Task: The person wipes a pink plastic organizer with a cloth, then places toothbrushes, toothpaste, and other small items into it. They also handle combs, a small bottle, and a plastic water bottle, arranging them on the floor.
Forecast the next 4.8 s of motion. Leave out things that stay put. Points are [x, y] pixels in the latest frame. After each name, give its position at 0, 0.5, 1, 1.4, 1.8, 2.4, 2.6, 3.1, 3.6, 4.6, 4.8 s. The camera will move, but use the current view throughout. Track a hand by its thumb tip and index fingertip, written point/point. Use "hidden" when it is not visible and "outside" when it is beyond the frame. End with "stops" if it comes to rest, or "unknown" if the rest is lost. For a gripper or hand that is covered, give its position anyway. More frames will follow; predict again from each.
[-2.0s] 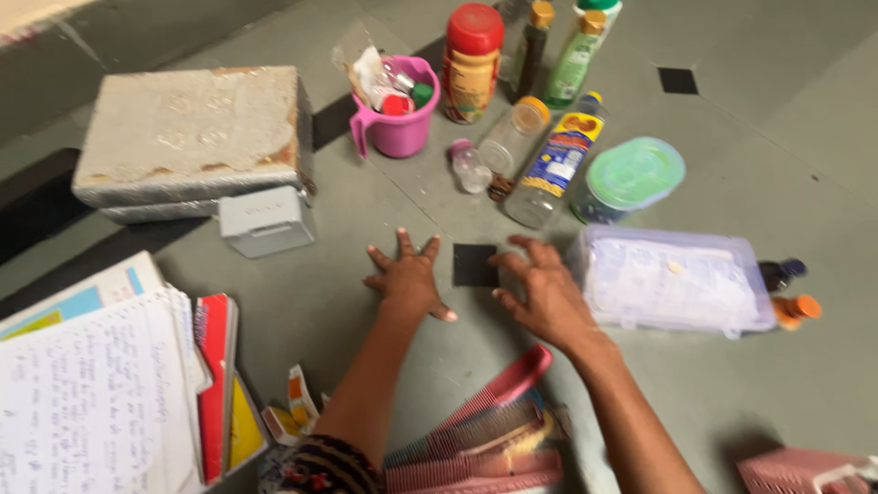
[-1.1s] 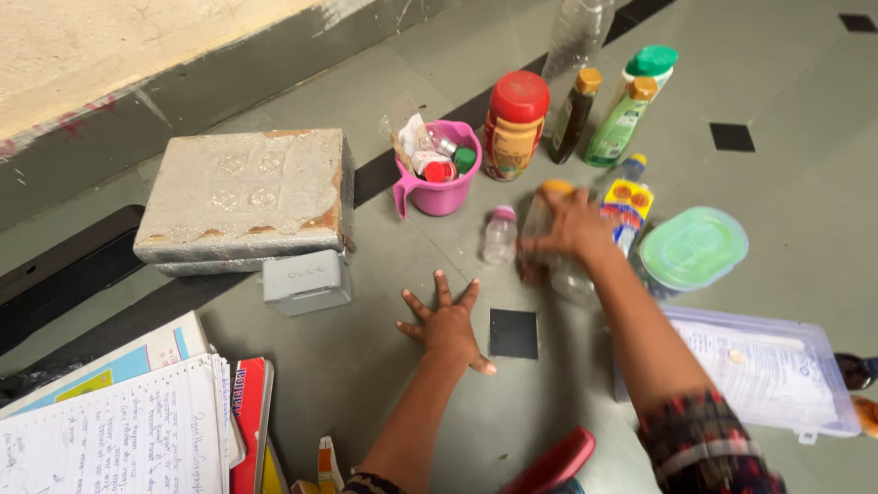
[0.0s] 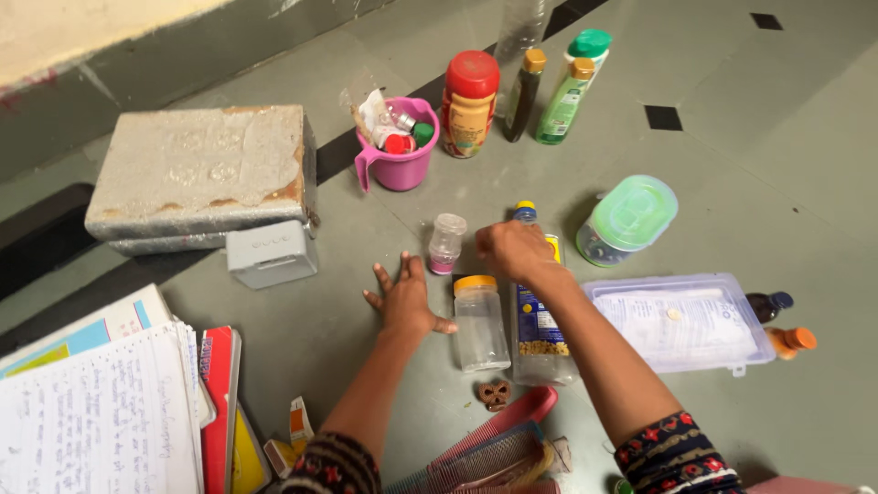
clear jar with orange lid: [480, 324] [480, 324] [480, 324] [463, 382] [458, 454] [62, 487] outside [61, 487] outside outside outside
clear plastic bottle with yellow cap and blue label: [539, 302] [544, 355] [540, 420] outside outside outside outside outside outside outside outside
left hand: [452, 332]/[416, 257] [446, 334]/[424, 259] [449, 327]/[418, 285] [461, 416]/[435, 328] [445, 493]/[454, 377] outside/[44, 442] outside/[31, 450] outside/[48, 432] outside/[301, 489] outside/[366, 448] outside/[343, 464]
right hand: [490, 248]/[484, 242] [501, 337]/[497, 266] [491, 389]/[505, 298] [531, 448]/[561, 337] outside/[600, 369] outside/[516, 413] outside/[489, 425] outside/[486, 438] outside/[477, 438] outside/[554, 425] outside/[536, 462]

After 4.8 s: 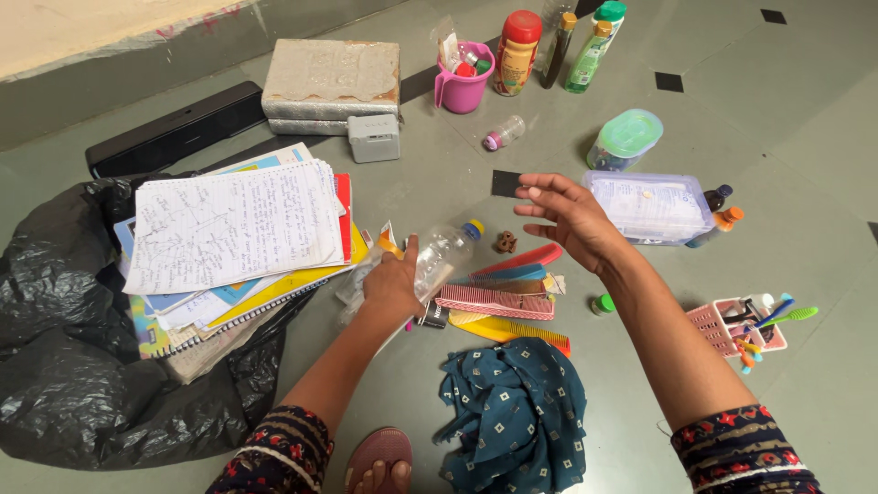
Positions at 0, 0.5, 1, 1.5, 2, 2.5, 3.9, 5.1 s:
clear plastic bottle with yellow cap and blue label: [423, 274] [425, 285] [452, 274] stops
pink comb: [494, 299] [494, 299] [494, 299] [507, 293] [505, 290] [486, 236] [468, 271] [464, 228]
maroon comb: [510, 285] [510, 285] [510, 285] [510, 285] [510, 285] [510, 285] [582, 298] [566, 303]
blue comb: [512, 273] [512, 273] [512, 273] [512, 273] [512, 273] [512, 273] [558, 291] [587, 311]
cream comb: [473, 316] [473, 316] [473, 316] [473, 316] [473, 316] [473, 316] [548, 314] [567, 315]
red handled comb: [521, 259] [521, 259] [521, 259] [521, 259] [521, 259] [515, 254] [584, 265] [613, 280]
left hand: [423, 317]/[410, 236] [433, 310]/[411, 226] [448, 348]/[471, 321] [458, 323]/[473, 297] [472, 299]/[489, 258] [463, 266]/[463, 244] [454, 286]/[451, 247] [467, 288]/[466, 239]
right hand: [534, 192]/[524, 181] [529, 195]/[517, 191] [524, 216]/[514, 211] [530, 287]/[531, 269] [541, 305]/[540, 286] [531, 244]/[538, 225] [587, 300]/[570, 280] [574, 303]/[578, 297]

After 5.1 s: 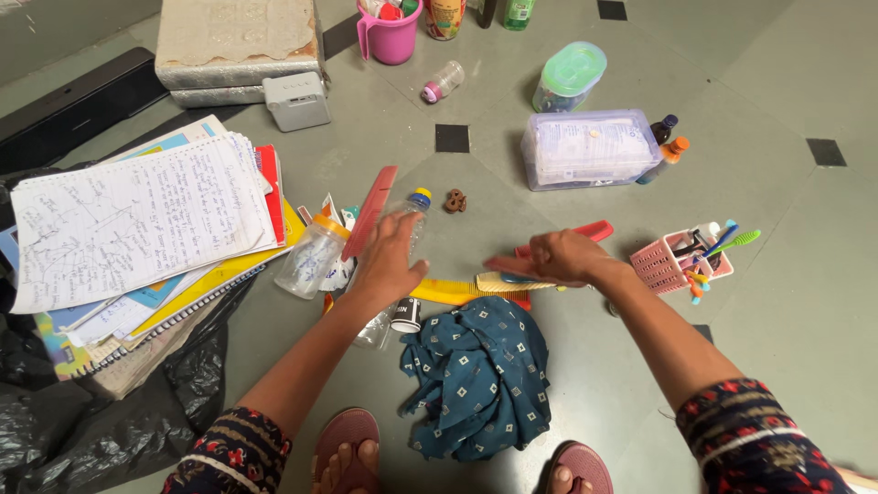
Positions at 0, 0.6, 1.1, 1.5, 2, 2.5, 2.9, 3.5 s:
maroon comb: [528, 268] [465, 235] [442, 240] [443, 241] [458, 226] [417, 259] [420, 262] [371, 223]
blue comb: [538, 277] [538, 277] [561, 267] [542, 239] [475, 238] [418, 248] [421, 251] [380, 218]
cream comb: [521, 283] [521, 283] [521, 283] [521, 283] [521, 283] [527, 276] [531, 264] [467, 231]
left hand: [423, 267]/[417, 215] [464, 257]/[468, 236] [446, 259]/[448, 241] [443, 260]/[447, 244] [465, 243]/[469, 236] [422, 249]/[421, 238] [426, 252]/[424, 240] [389, 221]/[382, 203]
right hand: [536, 267]/[540, 260] [518, 253]/[516, 245] [543, 291]/[530, 258] [550, 249]/[546, 239] [494, 216]/[493, 211] [549, 295]/[545, 266] [552, 274]/[548, 263] [480, 235]/[471, 227]

